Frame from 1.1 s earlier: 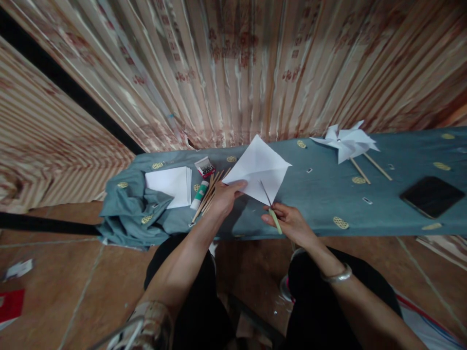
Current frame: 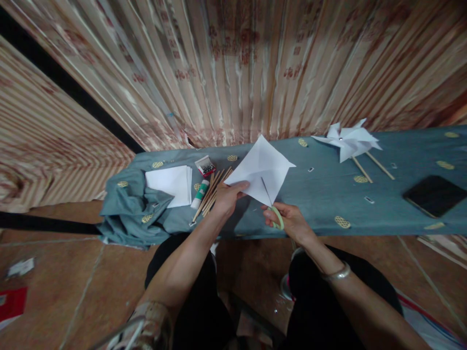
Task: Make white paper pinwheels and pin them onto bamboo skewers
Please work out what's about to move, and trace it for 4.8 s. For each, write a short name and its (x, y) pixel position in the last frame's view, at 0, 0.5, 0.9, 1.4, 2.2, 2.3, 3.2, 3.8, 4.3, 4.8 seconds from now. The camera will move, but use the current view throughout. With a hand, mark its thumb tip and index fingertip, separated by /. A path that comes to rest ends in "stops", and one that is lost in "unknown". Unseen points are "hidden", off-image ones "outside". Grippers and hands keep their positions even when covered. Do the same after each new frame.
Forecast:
creased white paper square: (261, 169) (261, 169) (261, 169) (262, 170) (257, 166) (253, 162) (266, 166) (263, 187) (239, 156) (244, 159)
green-handled scissors: (273, 208) (272, 207) (272, 207) (275, 208) (272, 213) (271, 215) (293, 191) (297, 191) (258, 217) (258, 215)
left hand: (253, 183)/(245, 179) (252, 183)/(245, 181) (252, 183)/(246, 180) (253, 183)/(247, 182) (249, 180)/(241, 175) (244, 174)/(236, 170) (254, 180)/(248, 175) (253, 191)/(249, 181) (242, 171)/(230, 159) (246, 174)/(231, 160)
right hand: (262, 212)/(261, 213) (262, 212)/(261, 214) (263, 211)/(262, 215) (264, 210)/(261, 213) (264, 214)/(261, 219) (263, 218)/(259, 221) (271, 192)/(278, 189) (283, 199)/(286, 192) (248, 222)/(248, 219) (247, 221)/(248, 222)

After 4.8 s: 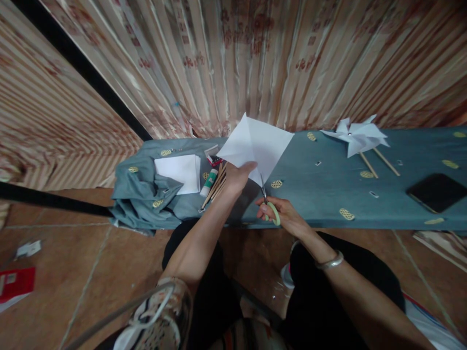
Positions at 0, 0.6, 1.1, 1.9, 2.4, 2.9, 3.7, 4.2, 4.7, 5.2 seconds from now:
creased white paper square: (255, 149) (257, 152) (256, 151) (257, 154) (257, 153) (260, 156) (262, 158) (264, 159) stops
left hand: (256, 163)/(240, 149) (260, 166)/(245, 149) (254, 165)/(241, 151) (258, 166)/(247, 151) (257, 166)/(250, 154) (259, 169)/(254, 162) (261, 171)/(255, 162) (262, 173)/(256, 162) (263, 176)/(258, 167) (264, 176)/(258, 169)
right hand: (258, 207)/(256, 209) (258, 207)/(257, 209) (256, 208)/(257, 209) (255, 208)/(257, 207) (255, 208)/(258, 208) (256, 205)/(258, 205) (257, 205)/(258, 205) (258, 203)/(258, 204) stops

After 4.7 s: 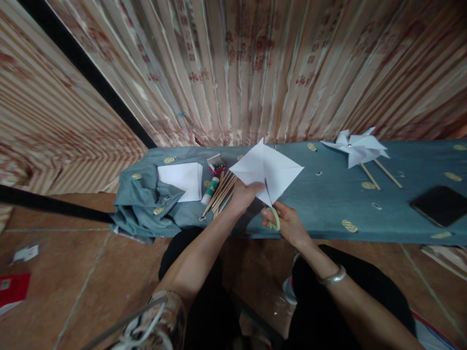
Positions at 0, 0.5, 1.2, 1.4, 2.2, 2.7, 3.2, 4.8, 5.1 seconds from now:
creased white paper square: (266, 170) (266, 172) (265, 171) (265, 171) (274, 186) (269, 174) (257, 154) hidden hidden
green-handled scissors: (272, 207) (273, 207) (272, 207) (272, 206) (295, 221) (294, 221) (281, 219) (274, 205) (273, 205)
left hand: (265, 185)/(259, 177) (265, 186)/(260, 178) (265, 186)/(258, 176) (265, 182)/(258, 175) (249, 176)/(250, 173) (252, 181)/(250, 173) (253, 179)/(246, 163) unknown
right hand: (260, 212)/(260, 210) (260, 211)/(262, 211) (259, 211)/(262, 215) (259, 212)/(263, 214) (286, 232)/(283, 226) (286, 230)/(282, 224) (274, 225)/(268, 222) (266, 207)/(262, 211) (265, 207)/(262, 212)

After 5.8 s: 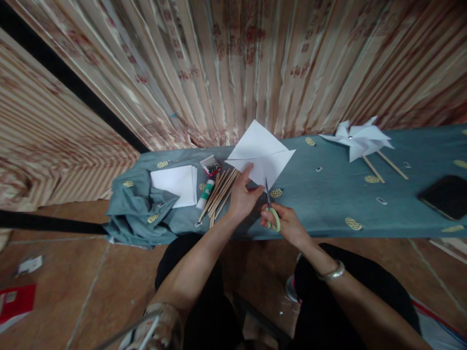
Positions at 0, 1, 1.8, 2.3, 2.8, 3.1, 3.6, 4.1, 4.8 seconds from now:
creased white paper square: (260, 156) (261, 159) (264, 162) (267, 165) (267, 166) (267, 165) (267, 167) (265, 168) (265, 169)
left hand: (261, 188)/(254, 164) (262, 190)/(256, 166) (264, 193)/(259, 169) (266, 195)/(262, 172) stops
right hand: (260, 212)/(260, 214) (262, 208)/(262, 215) (262, 207)/(266, 219) (263, 205)/(267, 217) (263, 205)/(267, 216) (263, 205)/(267, 217) (262, 206)/(268, 216) (263, 206)/(269, 218) (263, 205)/(270, 220)

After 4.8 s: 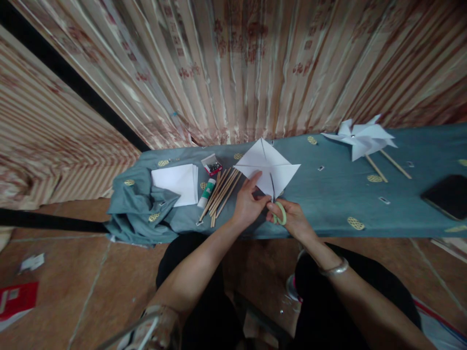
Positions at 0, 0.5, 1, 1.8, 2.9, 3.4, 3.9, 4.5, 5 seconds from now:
creased white paper square: (266, 168) (265, 168) (254, 165) (269, 186) (267, 184) (266, 183) (267, 187) stops
green-handled scissors: (276, 202) (276, 203) (294, 200) (318, 196) stops
left hand: (269, 197)/(265, 172) (267, 197)/(263, 172) (259, 190)/(252, 166) (265, 207)/(258, 189) (260, 208)/(258, 196) (257, 204)/(262, 189) (260, 205)/(267, 203) (262, 212)/(267, 208) (263, 214)/(267, 208)

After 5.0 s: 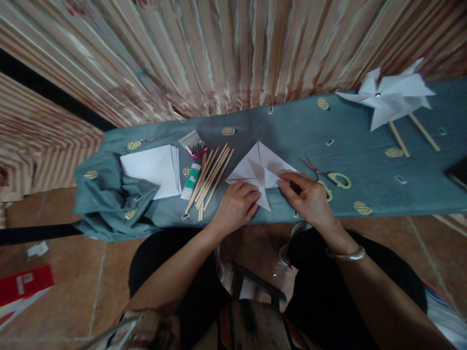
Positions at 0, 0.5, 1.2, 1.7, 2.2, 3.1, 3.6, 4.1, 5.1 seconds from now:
creased white paper square: (262, 172) (262, 177) (266, 181) (266, 180) (266, 180) (267, 181) (268, 180) (268, 181) (275, 183)
green-handled scissors: (321, 175) (321, 175) (308, 196) (295, 216) (288, 222) (286, 220) (284, 220) (285, 220) (292, 222)
left hand: (257, 203)/(262, 196) (256, 203)/(262, 196) (263, 204)/(265, 199) (260, 202)/(264, 197) (259, 201)/(263, 196) (264, 203)/(267, 199) stops
right hand: (279, 182)/(275, 179) (294, 194)/(292, 182) unknown

